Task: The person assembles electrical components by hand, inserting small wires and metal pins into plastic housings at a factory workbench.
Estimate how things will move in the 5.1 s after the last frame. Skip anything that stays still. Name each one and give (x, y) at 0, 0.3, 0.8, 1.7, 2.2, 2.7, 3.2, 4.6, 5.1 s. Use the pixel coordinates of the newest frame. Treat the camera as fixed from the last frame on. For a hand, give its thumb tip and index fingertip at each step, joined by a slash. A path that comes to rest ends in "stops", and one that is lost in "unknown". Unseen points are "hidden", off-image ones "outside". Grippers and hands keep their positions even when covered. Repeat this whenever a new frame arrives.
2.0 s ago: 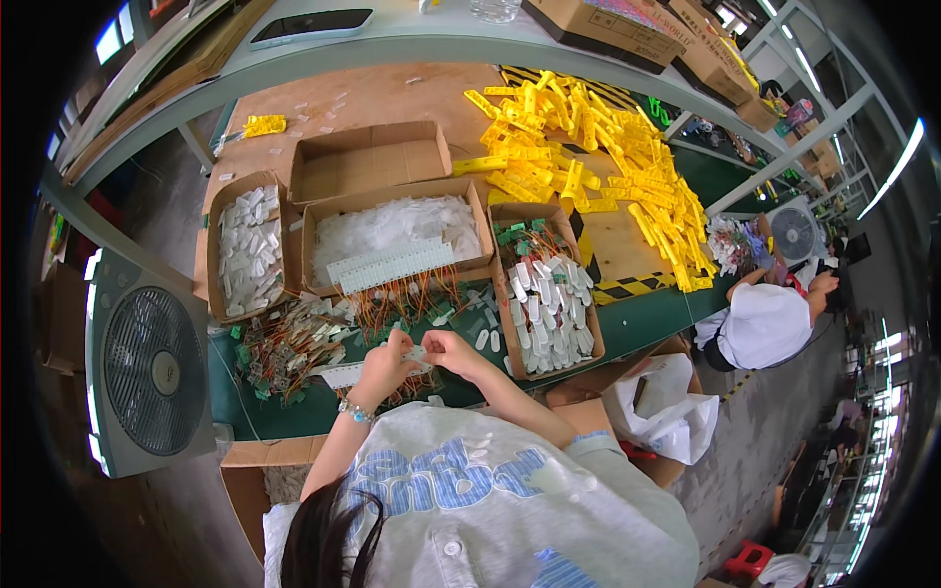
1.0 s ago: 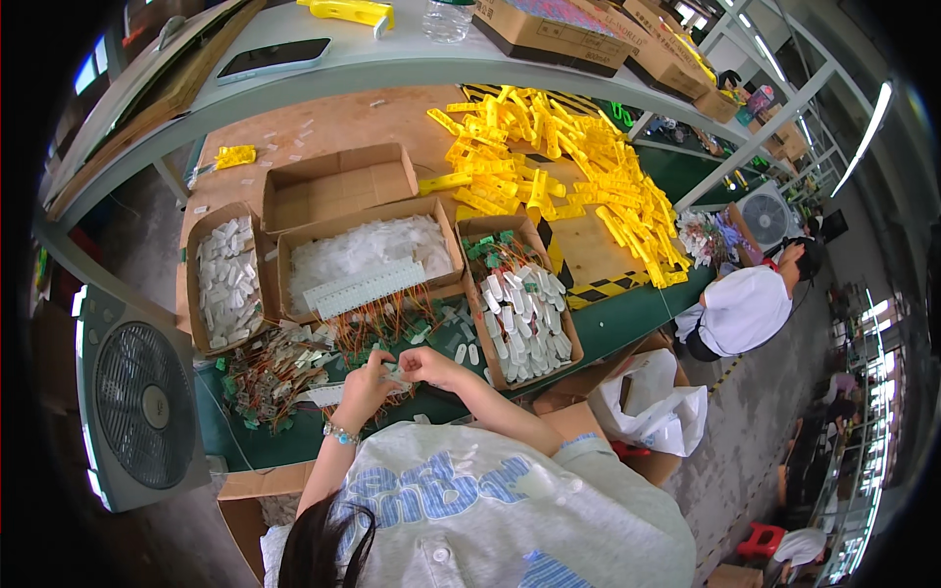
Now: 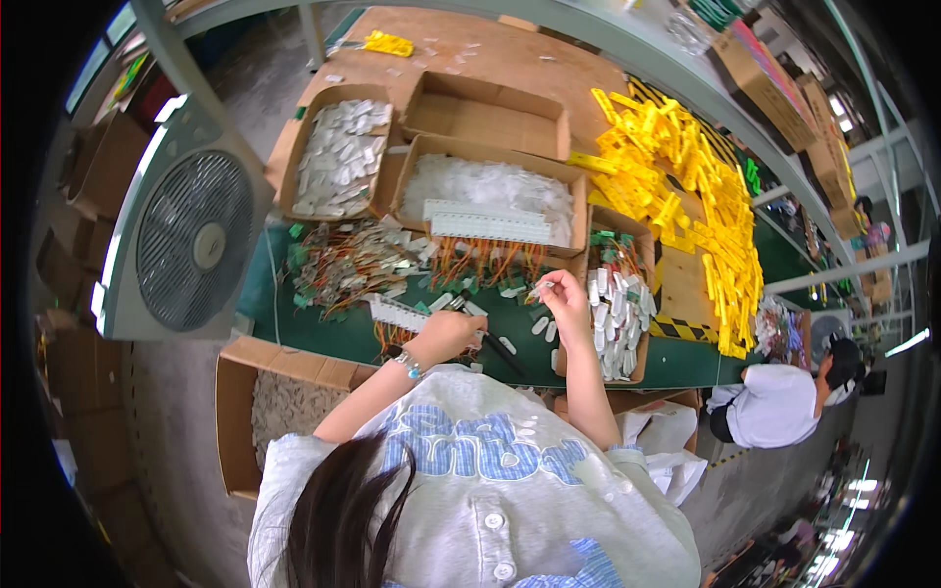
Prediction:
small wired LED board with green tab: (541, 288) (431, 233) hidden hidden hidden hidden hidden hidden hidden
small wired LED board with green tab: hidden hidden hidden hidden hidden (469, 307) (486, 305) (572, 292) (448, 248)
left hand: (477, 342)/(478, 331) (471, 339)/(472, 329) (469, 324)/(464, 305) (460, 329)/(448, 316) (458, 327)/(457, 313) (460, 314)/(456, 305) (477, 313)/(476, 305) (471, 319)/(472, 316) (476, 332)/(473, 324)
right hand: (539, 285)/(541, 283) (453, 242)/(451, 228) (474, 329)/(475, 319) (467, 324)/(475, 320) (469, 322)/(476, 319) (476, 309)/(482, 308) (496, 309)/(501, 308) (560, 294)/(569, 289) (453, 256)/(458, 235)

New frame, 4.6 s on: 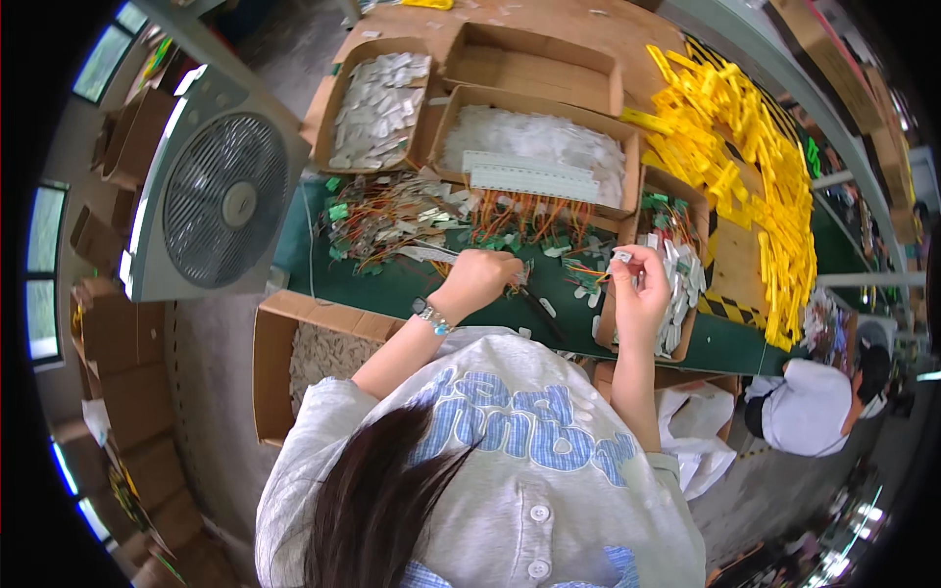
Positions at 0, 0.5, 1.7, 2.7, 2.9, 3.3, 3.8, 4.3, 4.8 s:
white circuit board strip with orange wires: (445, 260) (454, 275) (450, 266) (452, 257) (449, 246) (454, 250) (474, 268) (443, 272) (443, 276)
small wired LED board with green tab: (619, 259) (488, 201) hidden hidden hidden hidden hidden hidden hidden
small wired LED board with green tab: hidden hidden hidden (526, 255) (529, 252) (537, 262) (542, 298) (615, 277) (488, 184)
left hand: (511, 278)/(512, 274) (515, 291)/(513, 283) (497, 284)/(499, 276) (510, 252)/(514, 245) (517, 254)/(521, 246) (519, 258)/(528, 250) (520, 297)/(527, 292) (497, 292)/(498, 287) (497, 299)/(499, 294)
right hand: (605, 259)/(615, 255) (492, 210)/(499, 188) (512, 287)/(518, 284) (531, 255)/(539, 254) (528, 257)/(536, 251) (536, 262)/(544, 258) (539, 304)/(544, 296) (618, 282)/(622, 282) (494, 181)/(494, 170)

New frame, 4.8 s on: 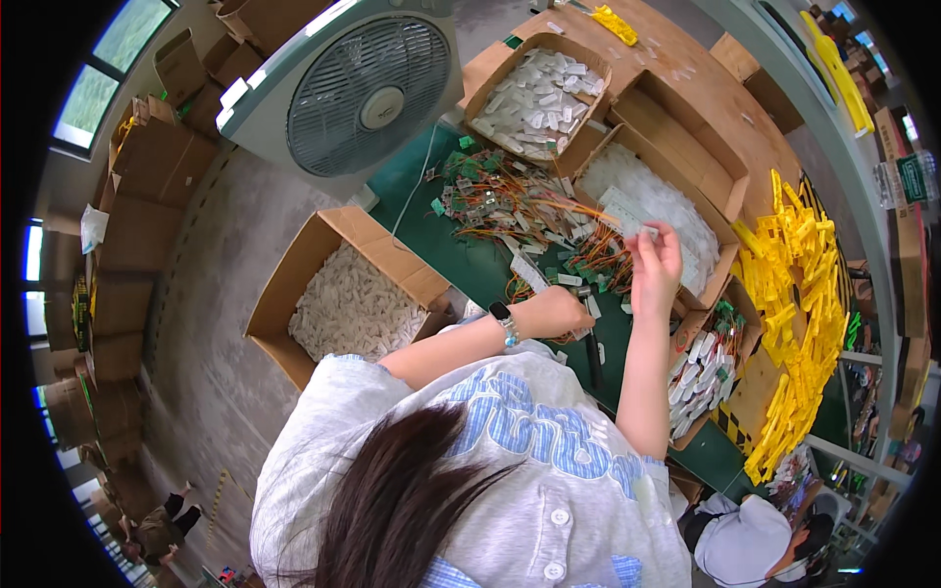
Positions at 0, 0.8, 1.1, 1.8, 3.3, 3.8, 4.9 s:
white circuit board strip with orange wires: (537, 282) (548, 280) (555, 286) (558, 282) (582, 291) (572, 282) (523, 277)
small wired LED board with green tab: hidden hidden hidden (599, 301) (602, 306) (681, 337) (637, 309)
left hand: (574, 327)/(578, 323) (580, 312)/(589, 299) (578, 321)/(582, 309) (585, 294)/(587, 287) (600, 314)/(600, 301) (589, 295)/(602, 276) (546, 305)/(547, 302)
right hand: (643, 232)/(645, 222) (584, 321)/(589, 319) (587, 325)/(594, 326) (610, 311)/(617, 313) (593, 303)/(603, 303) (675, 336)/(681, 339) (637, 308)/(640, 308)

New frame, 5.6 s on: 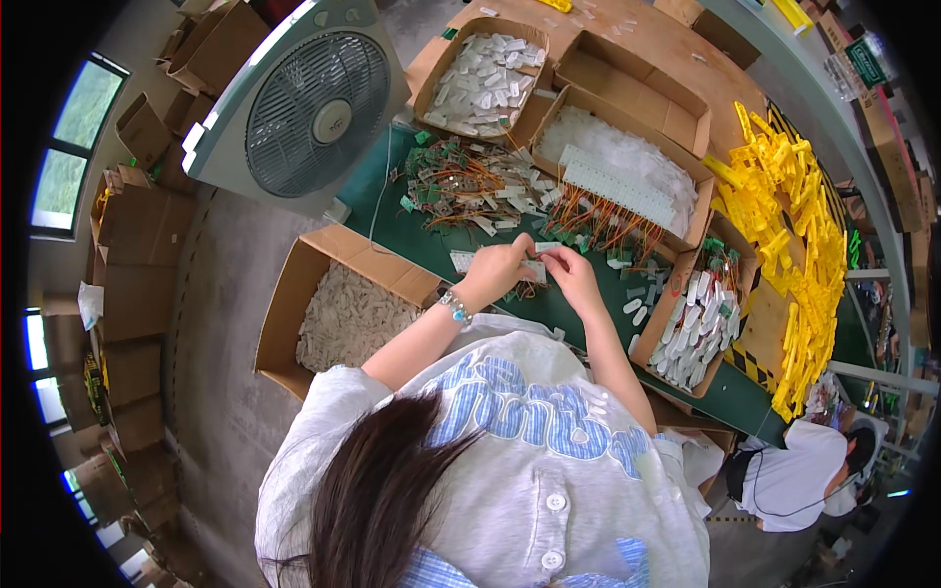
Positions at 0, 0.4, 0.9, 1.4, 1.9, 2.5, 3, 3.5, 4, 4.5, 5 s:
white circuit board strip with orange wires: (497, 266) (508, 265) (524, 270) (512, 266) (528, 251) (526, 247) (540, 239) (549, 236) (527, 221) (512, 240) (509, 251)
small wired LED board with green tab: hidden hidden hidden hidden hidden (554, 253) (565, 243) (580, 248) (646, 278) (643, 247) (544, 191)
left hand: (532, 274)/(527, 251) (541, 273)/(538, 249) (538, 270)/(536, 260) (538, 269)/(535, 259) (540, 265)/(538, 255) (543, 261)/(540, 252) (552, 244)/(550, 235) (560, 247)/(567, 241) (535, 225)/(536, 217) (520, 246)/(523, 240) (518, 262)/(523, 259)
right hand: (542, 261)/(540, 256) (547, 269)/(551, 266) (551, 270)/(557, 268) (547, 269)/(554, 266) (553, 265)/(562, 262) (557, 257)/(568, 255) (573, 246)/(582, 247) (574, 260)/(583, 255) (632, 284)/(640, 284) (633, 247)/(640, 247) (532, 197)/(544, 200)

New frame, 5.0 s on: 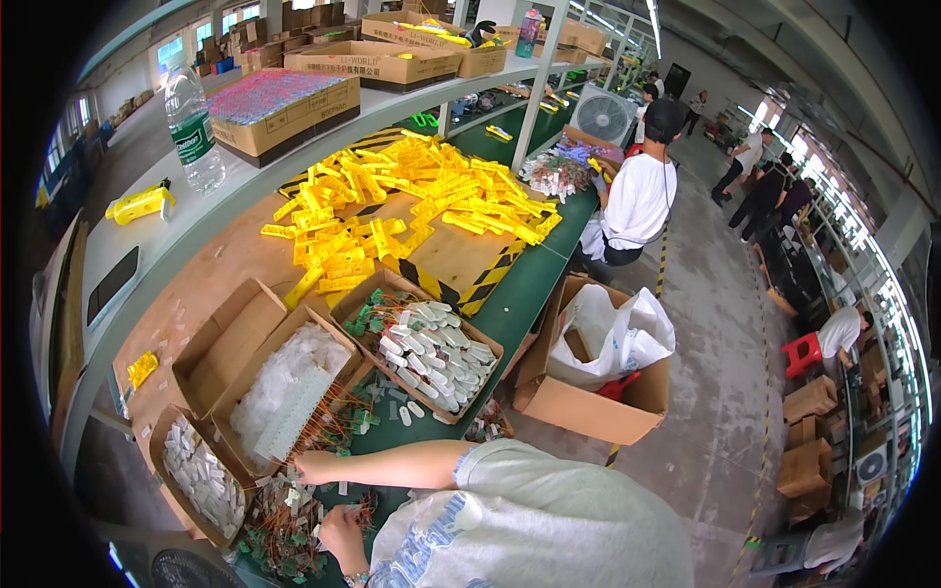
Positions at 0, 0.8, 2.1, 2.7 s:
white circuit board strip with orange wires: (337, 522) (332, 506) (322, 492) (320, 509)
left hand: (347, 517)/(344, 512) (346, 500)/(331, 494) (327, 485)/(322, 487) (328, 500)/(320, 504)
right hand: (297, 483)/(302, 472) (345, 494)/(341, 486) (330, 472)/(331, 465) (331, 494)/(329, 486)

